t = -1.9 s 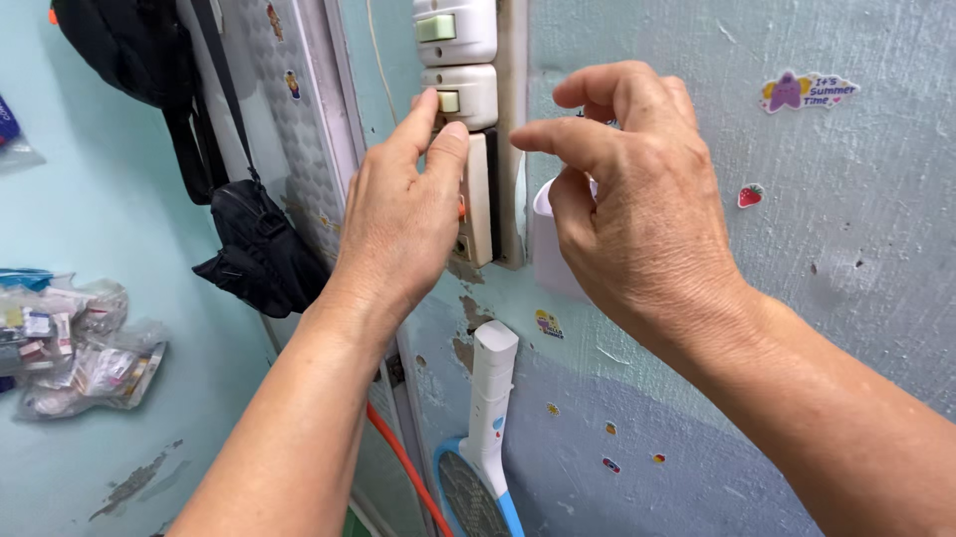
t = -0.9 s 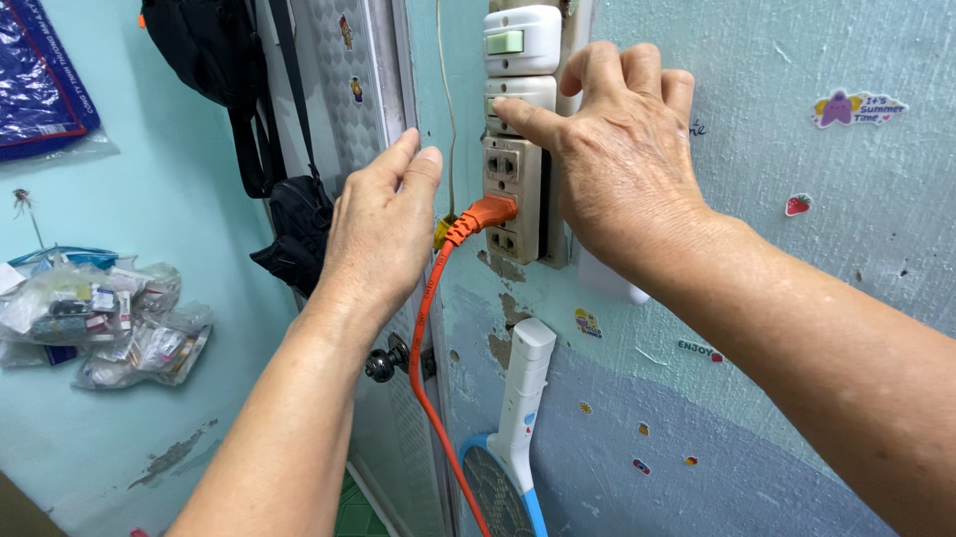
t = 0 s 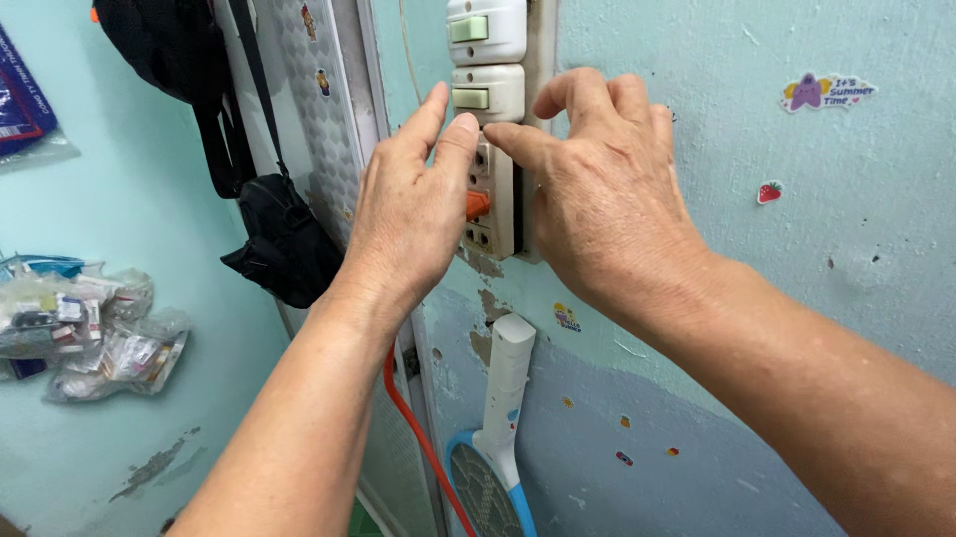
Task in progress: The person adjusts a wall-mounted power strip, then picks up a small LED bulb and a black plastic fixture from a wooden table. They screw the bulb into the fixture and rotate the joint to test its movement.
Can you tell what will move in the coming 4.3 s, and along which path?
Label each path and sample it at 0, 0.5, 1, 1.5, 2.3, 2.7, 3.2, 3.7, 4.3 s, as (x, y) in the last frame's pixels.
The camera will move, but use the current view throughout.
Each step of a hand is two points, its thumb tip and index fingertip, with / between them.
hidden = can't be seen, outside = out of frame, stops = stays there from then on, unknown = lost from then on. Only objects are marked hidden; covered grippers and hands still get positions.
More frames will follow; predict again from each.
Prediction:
left hand: (466, 117)/(436, 85) (476, 119)/(447, 82) (422, 130)/(395, 107) (414, 131)/(392, 104) (470, 125)/(432, 95) (482, 130)/(440, 103) (386, 165)/(353, 148) (377, 176)/(349, 162) (414, 150)/(387, 133)
right hand: (551, 165)/(499, 136) (567, 171)/(499, 123) (552, 139)/(473, 92) (526, 137)/(468, 95) (568, 188)/(508, 137) (583, 192)/(514, 130) (580, 179)/(510, 127) (543, 148)/(467, 106) (548, 171)/(478, 113)

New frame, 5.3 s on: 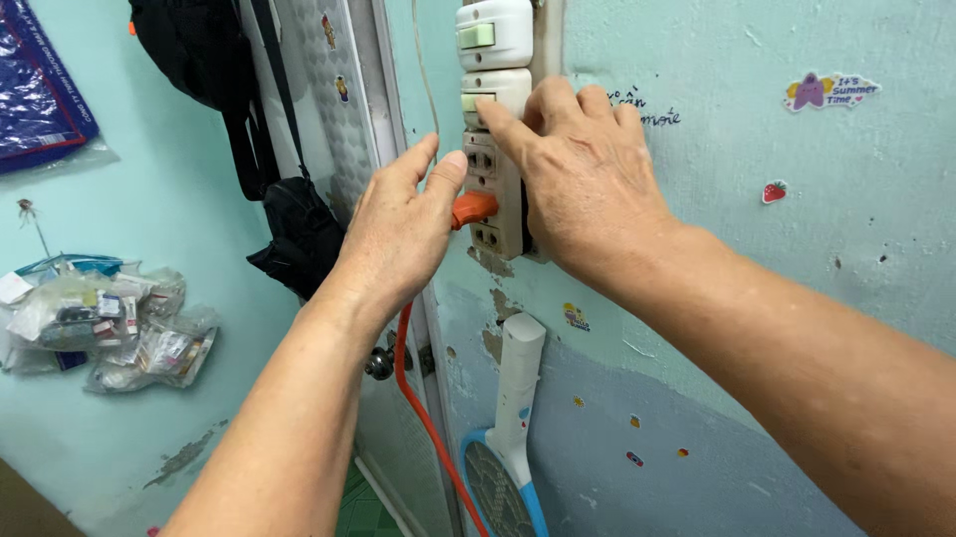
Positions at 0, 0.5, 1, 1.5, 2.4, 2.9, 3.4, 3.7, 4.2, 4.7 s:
small pale green rocker switch: (478, 103) (467, 100) (462, 111) (461, 96) (457, 106) (446, 103) (471, 95) (468, 102) (461, 107) (453, 105)
left hand: (459, 157)/(429, 138) (479, 126)/(443, 94) (471, 132)/(445, 99) (442, 124)/(411, 95) (455, 106)/(414, 67) (451, 113)/(412, 70) (443, 132)/(409, 95) (444, 130)/(409, 92) (462, 122)/(425, 80) (451, 124)/(415, 83)
right hand: (550, 188)/(491, 110) (551, 185)/(504, 124) (551, 191)/(503, 127) (525, 151)/(454, 99) (528, 171)/(486, 125) (513, 169)/(478, 120) (514, 167)/(461, 101) (527, 169)/(468, 108) (524, 163)/(477, 125) (520, 165)/(458, 110)

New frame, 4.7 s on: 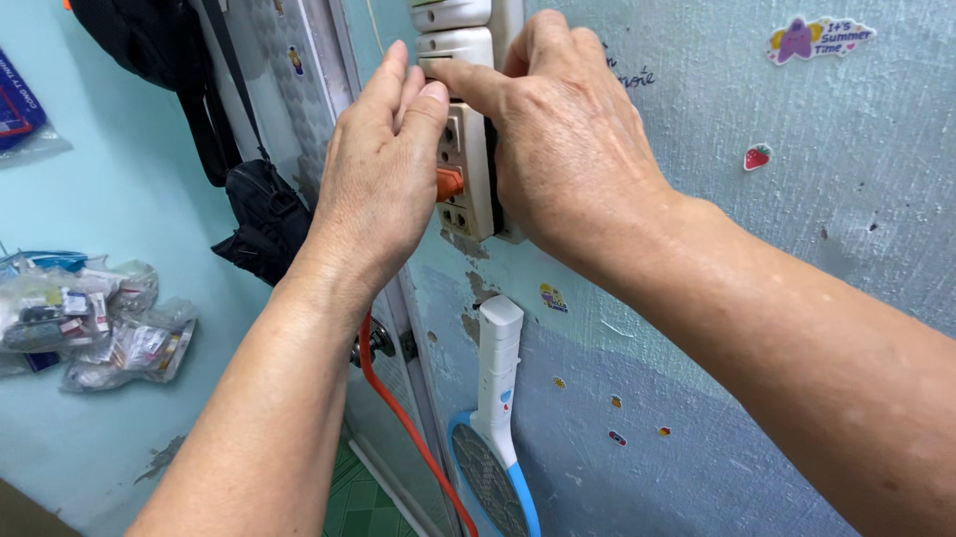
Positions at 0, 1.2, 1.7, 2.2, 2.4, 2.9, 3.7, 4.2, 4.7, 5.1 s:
small pale green rocker switch: (435, 66) (420, 48) stops
left hand: (434, 88)/(395, 43) (427, 87)/(389, 40) (394, 90)/(350, 44) (301, 10)/outside (315, 8)/outside (321, 21)/outside outside (390, 21)/outside (299, 62)/(258, 9) (330, 77)/(294, 22)
right hand: (513, 132)/(443, 72) (526, 122)/(467, 62) (542, 94)/(473, 7) (499, 17)/outside (485, 26)/outside (492, 29)/outside (504, 35)/outside (495, 54)/outside (512, 48)/outside (498, 55)/outside

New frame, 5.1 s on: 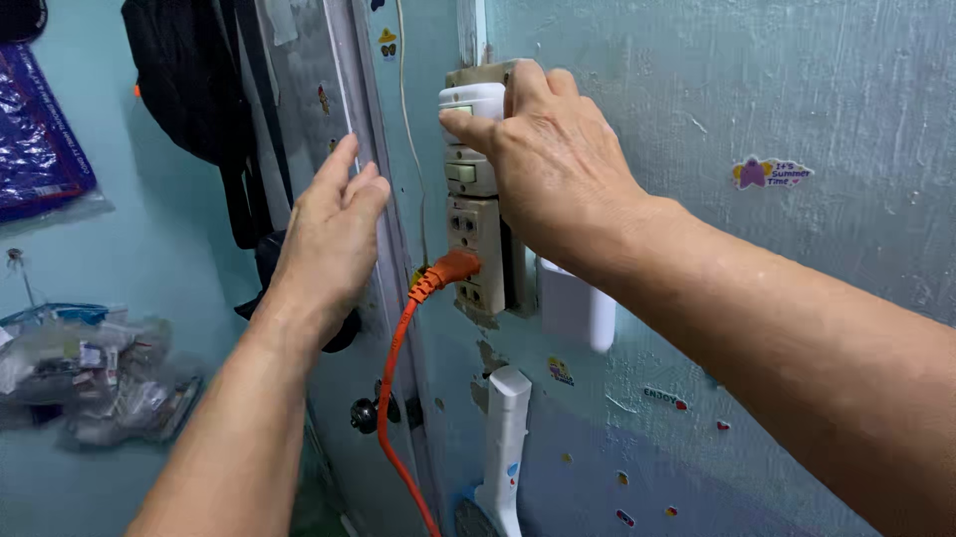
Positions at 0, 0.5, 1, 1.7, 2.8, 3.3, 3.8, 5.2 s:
left hand: (377, 181)/(349, 137) (382, 181)/(354, 137) (442, 153)/(423, 86) (355, 191)/(325, 140) (352, 229)/(324, 176) (397, 204)/(369, 141) (453, 174)/(425, 88) (346, 235)/(315, 175)
right hand: (512, 168)/(450, 120) (539, 179)/(501, 145) (558, 165)/(515, 135) (584, 174)/(548, 151) (553, 194)/(497, 143) (574, 223)/(538, 163) (605, 231)/(577, 171) (531, 173)/(469, 110)

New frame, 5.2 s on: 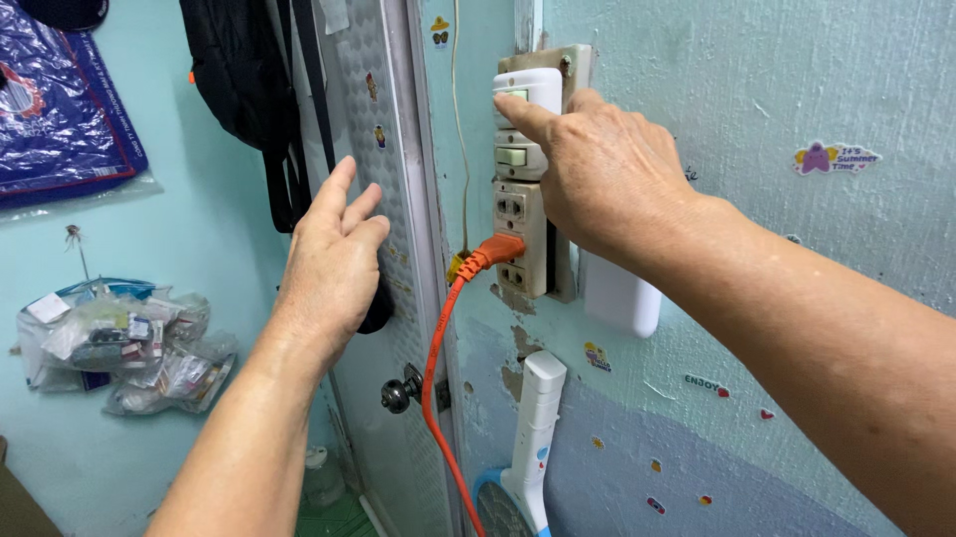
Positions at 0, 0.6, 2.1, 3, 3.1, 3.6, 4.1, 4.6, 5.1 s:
large pale green rocker switch: (511, 98) (504, 114) (504, 114) (504, 114) (504, 114) (495, 125) (478, 123) (467, 122) (500, 116)
left hand: (374, 227)/(344, 165) (411, 209)/(384, 135) (369, 270)/(342, 203) (385, 247)/(358, 174) (387, 245)/(361, 176) (475, 149)/(450, 70) (474, 168)/(443, 74) (397, 221)/(359, 139) (356, 259)/(316, 184)
right hand: (565, 170)/(504, 103) (634, 236)/(608, 147) (609, 218)/(577, 136) (588, 190)/(533, 108) (587, 208)/(546, 119) (623, 239)/(591, 149) (618, 248)/(583, 154) (607, 245)/(570, 160) (575, 174)/(515, 104)

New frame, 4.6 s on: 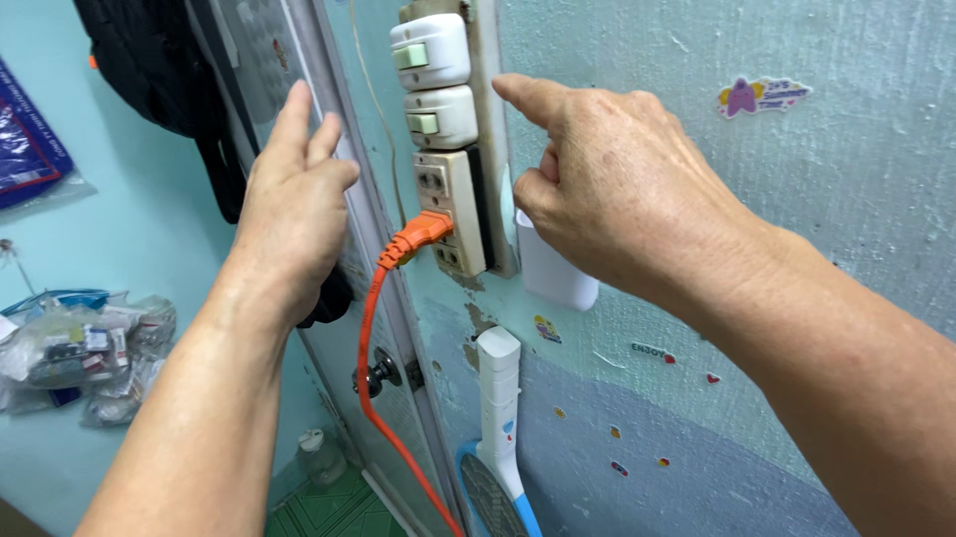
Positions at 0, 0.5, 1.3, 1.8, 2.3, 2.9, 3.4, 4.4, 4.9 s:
large pale green rocker switch: (409, 57) (441, 44) (419, 52) (429, 42) (424, 41) (445, 49) (436, 48) stops
left hand: (344, 176)/(294, 88) (307, 221)/(259, 144) (327, 197)/(284, 119) (411, 98)/outside (384, 159)/(341, 66) (370, 213)/(328, 137) (374, 190)/(330, 104) (426, 138)/(376, 13) (387, 197)/(345, 100)
right hand: (565, 181)/(521, 89) (529, 104)/(457, 29) (569, 155)/(529, 55) (633, 191)/(616, 99) (583, 195)/(572, 104) (524, 96)/(443, 33) (553, 136)/(506, 46) (599, 196)/(580, 107) (514, 119)/(440, 43)

